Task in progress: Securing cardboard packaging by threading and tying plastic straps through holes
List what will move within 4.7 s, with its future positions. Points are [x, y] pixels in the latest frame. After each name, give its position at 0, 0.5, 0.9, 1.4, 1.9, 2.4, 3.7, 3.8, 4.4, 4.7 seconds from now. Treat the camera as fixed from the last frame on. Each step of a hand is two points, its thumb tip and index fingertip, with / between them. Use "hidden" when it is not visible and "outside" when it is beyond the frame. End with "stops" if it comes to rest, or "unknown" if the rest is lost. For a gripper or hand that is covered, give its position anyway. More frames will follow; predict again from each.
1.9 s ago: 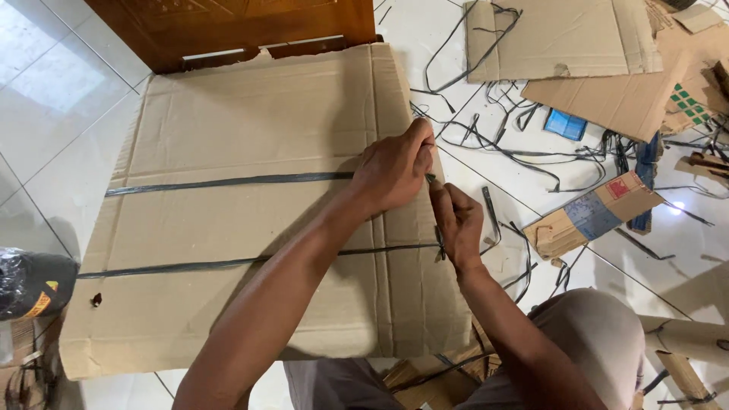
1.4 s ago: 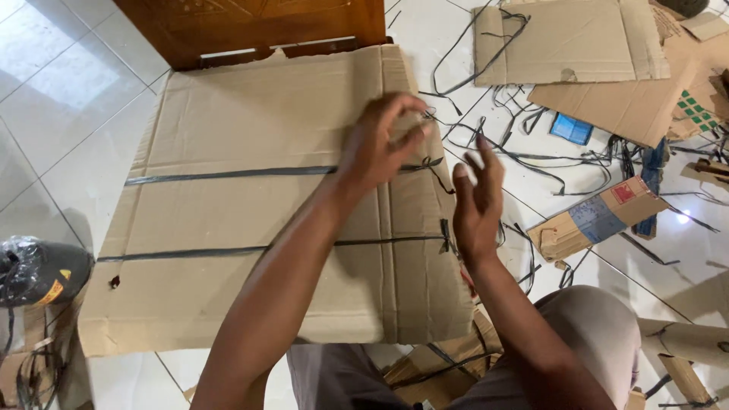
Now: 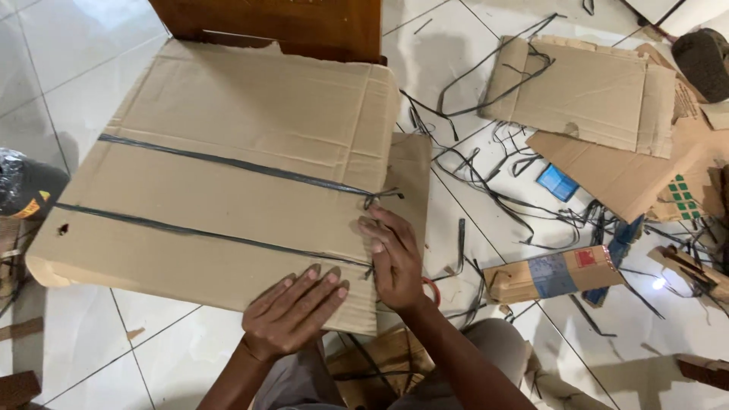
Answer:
large cardboard sheet: [228, 188] [227, 190] [236, 167] stops
black plastic strap: [456, 82] [456, 82] [456, 82] [456, 82] [456, 82] [456, 82] [482, 113] [489, 121] [482, 218] [469, 286]
left hand: [332, 294]/[340, 287] [398, 336]/[359, 312] [433, 342]/[431, 314] [453, 302]/[451, 278] [454, 289]/[449, 274] [456, 266]/[449, 266] [452, 175]/[452, 170] [457, 181]/[458, 175] [446, 281]/[448, 283] [442, 329]/[443, 329]
right hand: [373, 243]/[360, 227] [380, 242]/[365, 228] [417, 253]/[416, 231] [472, 304]/[482, 288] [459, 297]/[481, 277] [461, 285]/[484, 270] [461, 289]/[480, 273] [462, 288]/[482, 272] [474, 274]/[496, 259] [481, 292]/[481, 291]

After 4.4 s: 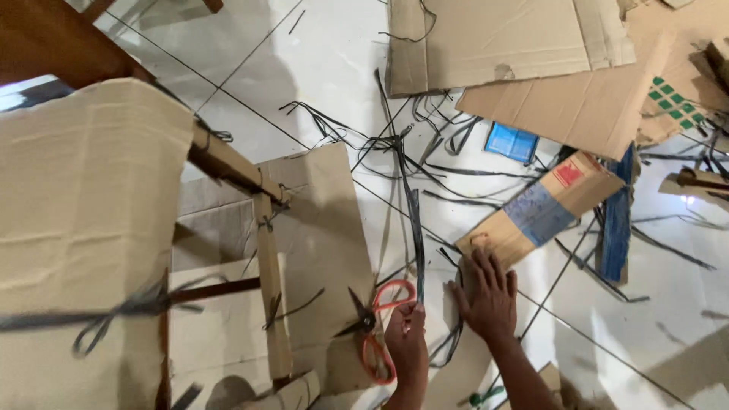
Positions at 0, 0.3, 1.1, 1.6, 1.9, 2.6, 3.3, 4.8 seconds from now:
black plastic strap: [415, 222] [425, 322] outside outside outside outside outside outside
left hand: [418, 310]/[422, 310] [432, 379]/[434, 377] outside outside outside outside outside outside
right hand: [451, 286]/[471, 257] [463, 311]/[464, 308] [535, 378]/[515, 376] outside/[507, 408] outside outside outside outside

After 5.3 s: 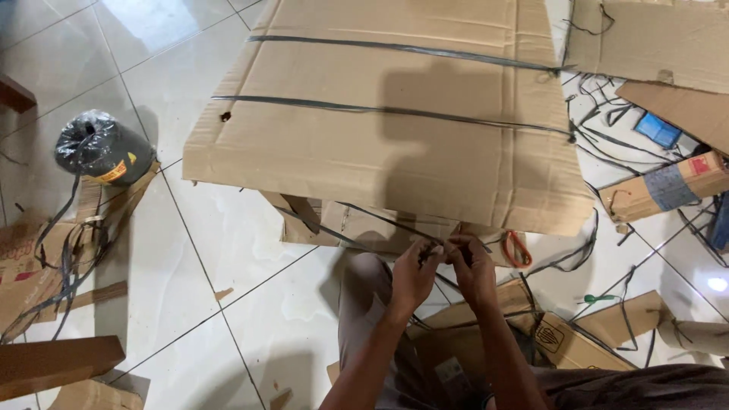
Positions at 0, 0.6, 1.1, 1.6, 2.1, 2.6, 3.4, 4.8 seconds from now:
black plastic strap: [382, 220] [356, 221] [427, 272] [353, 221] [275, 215] [603, 21] [534, 0] [378, 1]
left hand: [441, 247]/[441, 247] [426, 221]/[421, 212] [418, 223]/[416, 213] [413, 227]/[414, 216] [318, 238]/[327, 222] [181, 150]/[174, 141] outside outside
right hand: [447, 244]/[447, 242] [512, 234]/[507, 232] [533, 212]/[528, 205] [554, 191]/[545, 179] [608, 167]/[611, 145] [590, 46]/[587, 54] [522, 31]/[527, 42] outside/[524, 0]

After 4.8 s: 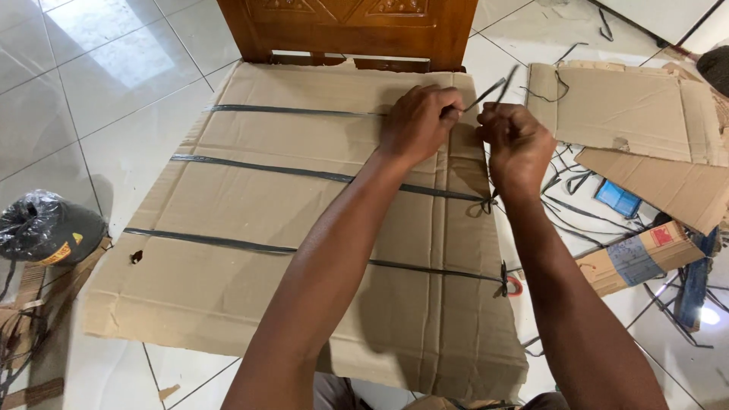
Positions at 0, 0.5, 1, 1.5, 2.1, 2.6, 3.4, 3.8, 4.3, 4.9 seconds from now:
left hand: [453, 111]/[456, 112] [457, 112]/[463, 111] [457, 124]/[463, 112] [453, 113]/[462, 109] [478, 119]/[483, 113] [461, 113]/[460, 114] [481, 98]/[479, 116] [480, 101]/[475, 110] [483, 100]/[474, 115] [476, 94]/[471, 112]
right hand: [493, 110]/[487, 118] [474, 116]/[468, 113] [478, 118]/[475, 114] [475, 128]/[472, 118] [488, 113]/[483, 115] [490, 122]/[496, 126] [478, 134]/[481, 135] [484, 140]/[484, 130] [479, 142]/[479, 136] [482, 137]/[482, 147]

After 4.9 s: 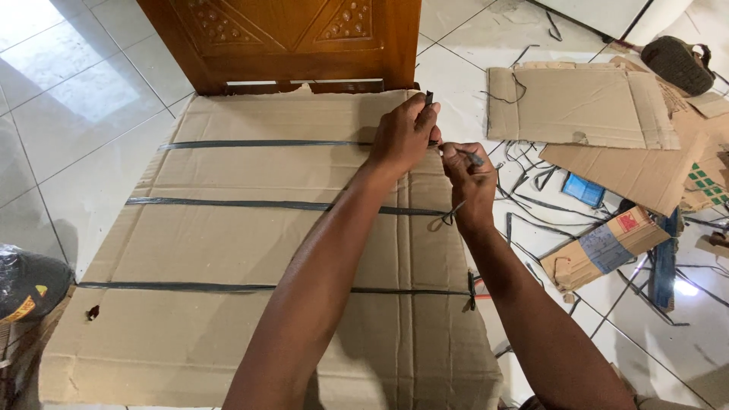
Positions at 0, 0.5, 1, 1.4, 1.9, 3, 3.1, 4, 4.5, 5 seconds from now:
left hand: [436, 104]/[434, 122] [433, 98]/[434, 121] [444, 133]/[437, 114] [432, 137]/[428, 118] [427, 143]/[441, 115] [429, 141]/[440, 107] [427, 138]/[437, 105] [429, 147]/[431, 145] [428, 141]/[425, 140] [428, 136]/[428, 136]
right hand: [446, 147]/[447, 156] [443, 154]/[442, 157] [442, 156]/[442, 160] [444, 155]/[439, 162] [445, 153]/[440, 156] [443, 139]/[438, 145] [439, 143]/[436, 145] [444, 138]/[441, 147] [447, 153]/[446, 160] [442, 161]/[440, 168]

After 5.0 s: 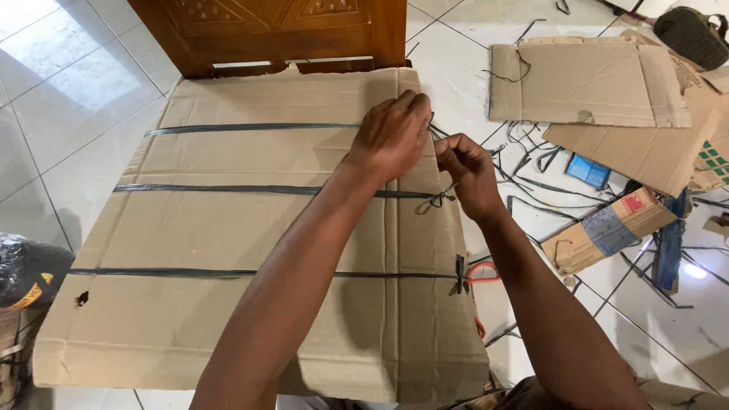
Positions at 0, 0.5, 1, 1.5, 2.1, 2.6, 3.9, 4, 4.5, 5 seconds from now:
large cardboard sheet: [268, 233] [268, 233] [268, 233] [268, 233] [261, 232] [272, 226] [279, 189] [276, 186] [272, 179] [272, 179]
black plastic strap: [285, 125] [284, 126] [282, 120] [289, 126] [249, 176] stops
black plastic strap piece: hidden hidden hidden [430, 379] [430, 379] [430, 379] [430, 379] [430, 379] [422, 362] [436, 371]
left hand: [420, 122]/[419, 121] [415, 121]/[426, 111] [408, 115]/[417, 107] [431, 155]/[436, 142] [326, 369]/[323, 345] [318, 386]/[328, 351] [385, 407]/[376, 387] [389, 397]/[388, 384] [417, 400]/[416, 390] [413, 384]/[419, 380]
right hand: [435, 147]/[433, 155] [437, 149]/[433, 156] [437, 166]/[433, 167] [476, 179]/[472, 184] [382, 391]/[383, 357] [402, 370]/[382, 350] [396, 342]/[410, 322] [423, 342]/[445, 337] [442, 408]/[441, 383] [465, 393]/[461, 369]

